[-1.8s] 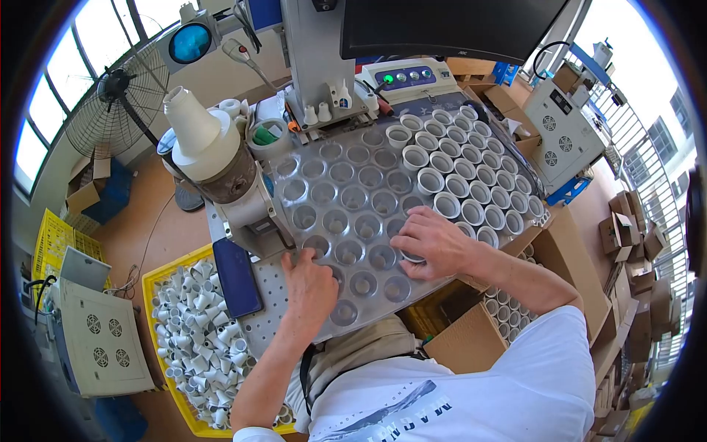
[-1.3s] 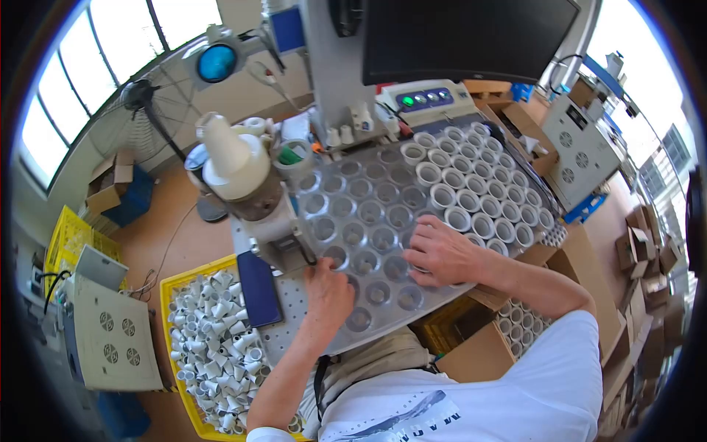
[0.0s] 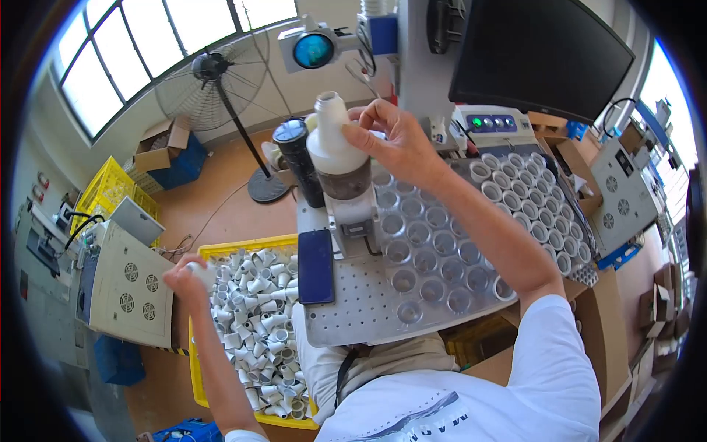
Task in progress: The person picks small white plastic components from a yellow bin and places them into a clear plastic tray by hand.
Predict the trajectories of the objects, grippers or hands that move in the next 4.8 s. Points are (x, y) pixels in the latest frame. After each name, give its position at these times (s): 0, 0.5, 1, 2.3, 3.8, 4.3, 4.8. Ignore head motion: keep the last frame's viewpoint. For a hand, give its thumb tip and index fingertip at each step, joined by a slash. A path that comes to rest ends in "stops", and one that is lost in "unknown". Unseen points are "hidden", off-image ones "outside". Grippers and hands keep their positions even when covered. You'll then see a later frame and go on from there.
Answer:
white plastic cone housing: (499, 257) (499, 257) (466, 225) (425, 171) (331, 122) stops
white plastic cone housing: (504, 288) (504, 288) (504, 288) (504, 288) (410, 200) stops
left hand: (188, 268)/(200, 268) (234, 303)/(238, 286) (373, 303)/(382, 292) (265, 164)/(280, 143) (366, 303)/(377, 293) stops
right hand: (346, 131)/(370, 133) (513, 301)/(494, 284) (479, 241)/(475, 213) (428, 183)/(446, 175) (421, 212)/(418, 193) (418, 214)/(424, 199) (419, 212)/(429, 199)

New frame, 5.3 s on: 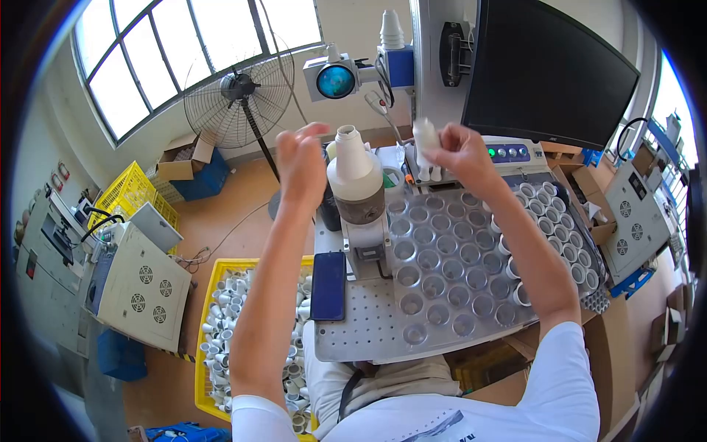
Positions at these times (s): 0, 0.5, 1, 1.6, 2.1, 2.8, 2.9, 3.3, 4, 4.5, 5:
white plastic cone housing: (351, 151) (209, 300) hidden hidden hidden hidden hidden hidden hidden hidden hidden
white plastic cone housing: (426, 141) (350, 151) (350, 151) (350, 151) (350, 151) (350, 151) (350, 151) (329, 165) hidden hidden hidden
white plastic cone housing: (490, 199) (489, 199) (489, 199) (429, 230) (432, 234) (437, 226) (437, 204) (375, 122) (350, 151) stops
white plastic cone housing: (501, 191) (501, 191) (501, 191) (501, 191) (501, 191) (501, 191) (501, 191) (501, 191) (502, 191) (437, 215) (430, 231)
left hand: (313, 145)/(321, 136) (192, 290)/(198, 286) (334, 322)/(339, 310) (380, 323)/(381, 320) (377, 323)/(378, 318) (291, 220)/(305, 207) (282, 172)/(298, 158) (303, 143)/(324, 156) (217, 316)/(221, 306) (370, 324)/(376, 314) (367, 325)/(376, 314)
right hand: (427, 153)/(447, 155) (431, 167)/(439, 163) (494, 204)/(485, 193) (434, 236)/(429, 221) (435, 243)/(434, 225) (442, 240)/(454, 226) (438, 217)/(456, 207) (373, 128)/(391, 133) (500, 199)/(501, 179) (443, 221)/(437, 200) (437, 242)/(438, 226)

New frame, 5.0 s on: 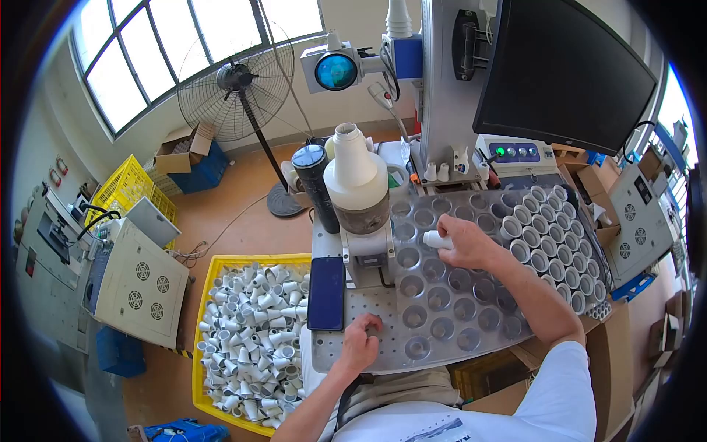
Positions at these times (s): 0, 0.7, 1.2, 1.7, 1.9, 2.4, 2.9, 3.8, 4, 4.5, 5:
white plastic cone housing: (351, 152) (351, 152) (294, 176) hidden hidden hidden hidden hidden hidden hidden hidden
white plastic cone housing: (437, 240) (448, 221) (360, 136) (352, 151) (352, 151) (352, 151) (352, 151) (352, 151) (324, 158) hidden hidden
white plastic cone housing: (512, 228) (512, 228) (512, 228) (512, 228) (507, 225) (459, 215) (436, 235) (434, 183) (376, 123) (351, 152) (351, 152)
white plastic cone housing: (511, 227) (511, 227) (511, 227) (511, 227) (511, 227) (511, 227) (511, 227) hidden hidden hidden (516, 213)
left hand: (367, 338)/(377, 327) (285, 242)/(303, 228) (272, 155)/(302, 165) (197, 290)/(203, 285) (272, 314)/(278, 298) (386, 341)/(389, 336) (381, 344)/(390, 336) (309, 152)/(324, 138) (304, 131)/(330, 129) (209, 277)/(217, 268) (376, 342)/(377, 334)
right hand: (445, 251)/(446, 234) (448, 234)/(468, 226) (359, 146)/(385, 151) (501, 220)/(502, 201) (511, 235)/(505, 211) (468, 221)/(466, 201) (441, 248)/(450, 231) (432, 198)/(458, 194) (377, 136)/(410, 142) (506, 209)/(509, 196) (519, 222)/(513, 203)

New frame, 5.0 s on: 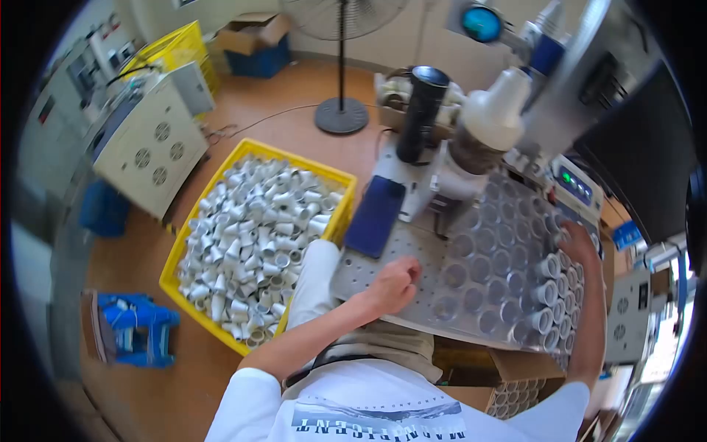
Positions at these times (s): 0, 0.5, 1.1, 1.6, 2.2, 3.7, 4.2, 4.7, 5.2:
white plastic cone housing: (506, 95) (506, 95) (506, 95) (506, 95) (283, 127) hidden hidden hidden hidden
white plastic cone housing: (561, 235) (504, 206) (504, 209) (509, 213) (489, 92) (481, 97) (481, 97) (481, 97) (270, 137)
white plastic cone housing: (549, 265) (549, 265) (549, 265) (549, 265) hidden (501, 216) (502, 215) (509, 208) (492, 94)
left hand: (407, 286)/(412, 279) (401, 283)/(411, 276) (403, 282)/(413, 276) (405, 201)/(421, 193) (280, 108)/(290, 119) (398, 283)/(410, 275) (396, 282)/(410, 275) (456, 89)/(470, 80) (277, 124)/(288, 128)
right hand: (562, 244)/(564, 225) (509, 217)/(519, 200) (507, 225)/(520, 212) (511, 223)/(526, 218) (523, 120)/(528, 129) (505, 229)/(520, 219) (504, 228)/(521, 220) (515, 217)/(530, 215) (527, 126)/(531, 130)

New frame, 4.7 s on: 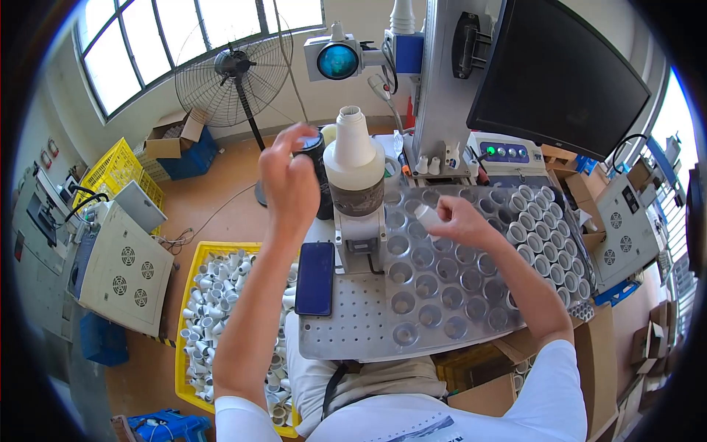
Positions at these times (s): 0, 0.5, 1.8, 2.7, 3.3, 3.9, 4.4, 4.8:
white plastic cone housing: (352, 135) (204, 248) hidden hidden hidden hidden hidden hidden
white plastic cone housing: (430, 218) (351, 134) (352, 135) (352, 135) (225, 229) hidden hidden hidden
white plastic cone housing: (516, 232) (516, 232) (429, 228) (430, 230) (352, 133) stops
white plastic cone housing: (517, 202) (517, 202) (517, 202) (517, 202) (517, 202) (517, 202) (517, 199) (446, 220)
left hand: (301, 160)/(314, 141) (197, 241)/(208, 240) (350, 329)/(359, 317) (305, 278)/(318, 264) (209, 222)/(227, 221) (313, 326)/(316, 311) (357, 339)/(366, 323) (358, 339)/(366, 323)
right hand: (432, 226)/(448, 217) (376, 154)/(389, 152) (434, 239)/(441, 223) (434, 239)/(444, 228) (345, 156)/(370, 154) (541, 222)/(544, 203) (519, 208)/(512, 193) (458, 230)/(461, 210)

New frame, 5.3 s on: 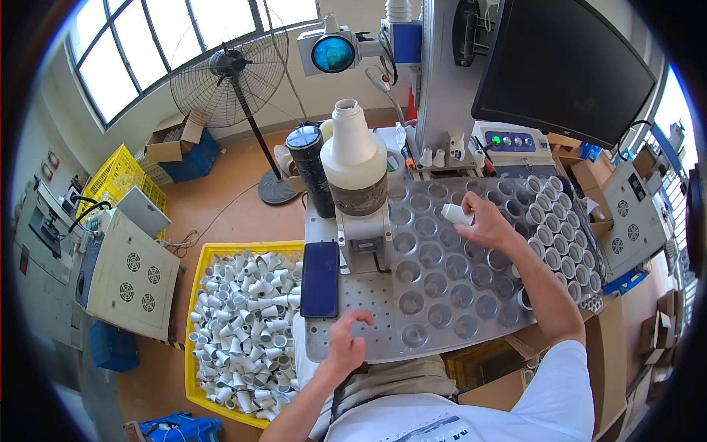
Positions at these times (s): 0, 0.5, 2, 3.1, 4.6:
white plastic cone housing: (457, 214) (458, 156) (350, 130) (350, 130) hidden
white plastic cone housing: (535, 214) hidden (443, 209) (452, 209) (351, 128)
left hand: (356, 338)/(368, 324) (301, 121)/(311, 111) (356, 332)/(364, 319) (319, 306)/(331, 294) (359, 326)/(365, 315)
right hand: (462, 225)/(471, 211) (455, 170)/(482, 164) (449, 220)/(458, 201) (455, 222)/(469, 210) (549, 247)/(535, 228)

